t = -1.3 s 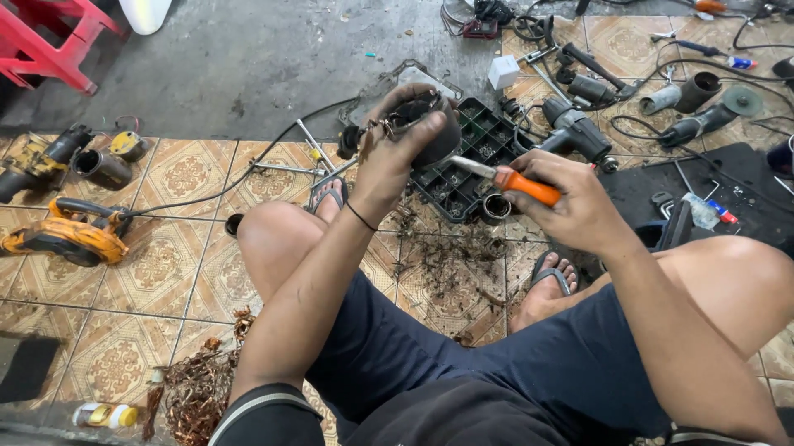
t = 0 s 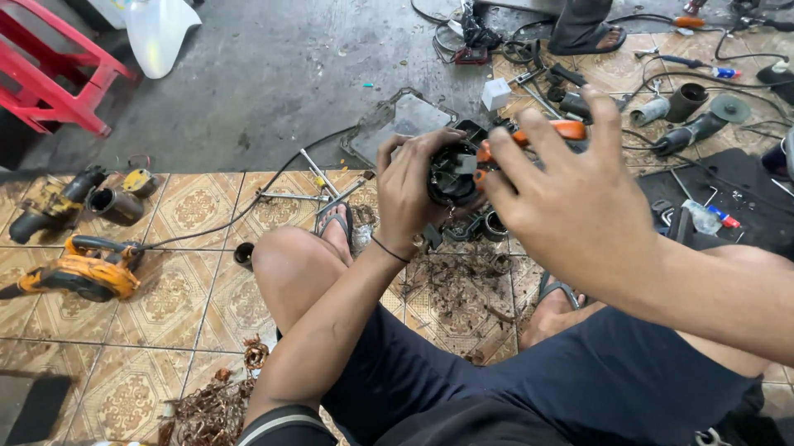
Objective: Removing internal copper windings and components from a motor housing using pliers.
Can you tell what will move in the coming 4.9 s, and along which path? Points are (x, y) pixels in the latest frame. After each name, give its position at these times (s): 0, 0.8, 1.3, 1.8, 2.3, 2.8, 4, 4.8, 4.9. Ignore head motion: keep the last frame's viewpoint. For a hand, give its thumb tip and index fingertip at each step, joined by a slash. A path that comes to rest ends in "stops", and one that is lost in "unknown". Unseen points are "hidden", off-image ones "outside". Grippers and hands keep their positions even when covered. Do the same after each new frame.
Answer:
black cylindrical motor housing: (454, 177) (462, 196) (466, 196) (474, 191) (477, 191) (478, 191) (485, 192) (471, 201) (470, 201)
orange-handled needle-nose pliers: (496, 149) (508, 197) (550, 195) (561, 194) (549, 172) (551, 171) (527, 178) (535, 223) (544, 219)
left hand: (481, 180)/(456, 134) (489, 197)/(469, 155) (488, 214)/(483, 155) (504, 211)/(484, 151) (504, 213)/(481, 152) (509, 218)/(480, 154) (513, 220)/(486, 155) (496, 226)/(478, 164) (497, 225)/(480, 162)
right hand: (512, 180)/(499, 162) (543, 217)/(538, 194) (585, 233)/(578, 178) (589, 230)/(591, 181) (605, 189)/(598, 159) (598, 187)/(598, 159) (570, 178)/(572, 168) (561, 260)/(573, 227) (580, 267)/(583, 225)

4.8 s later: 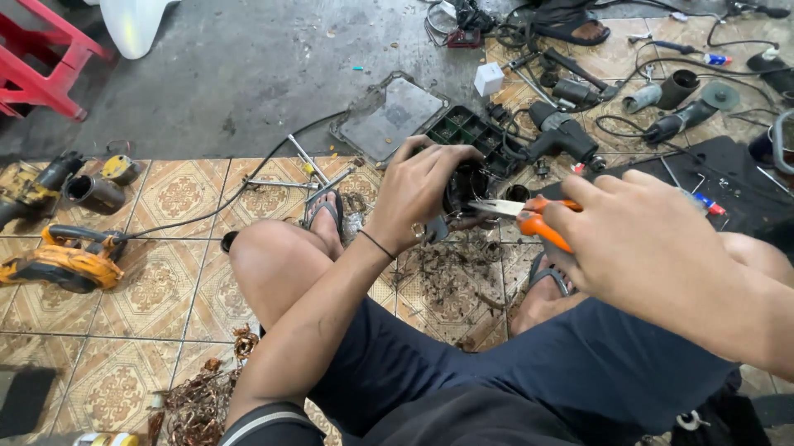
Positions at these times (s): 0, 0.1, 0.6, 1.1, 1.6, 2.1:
black cylindrical motor housing: (465, 191) (464, 191) (469, 204) (475, 211) (472, 221) (469, 217)
orange-handled needle-nose pliers: (531, 214) (540, 209) (615, 178) (545, 219) (531, 241) (539, 248)
left hand: (491, 217)/(474, 152) (492, 215)/(475, 150) (488, 241)/(491, 173) (488, 249)/(499, 184) (478, 253)/(499, 191) (481, 262)/(496, 189)
right hand: (557, 252)/(569, 219) (576, 259)/(579, 216) (647, 194)/(642, 181) (577, 235)/(531, 208) (556, 254)/(542, 256) (572, 267)/(562, 262)

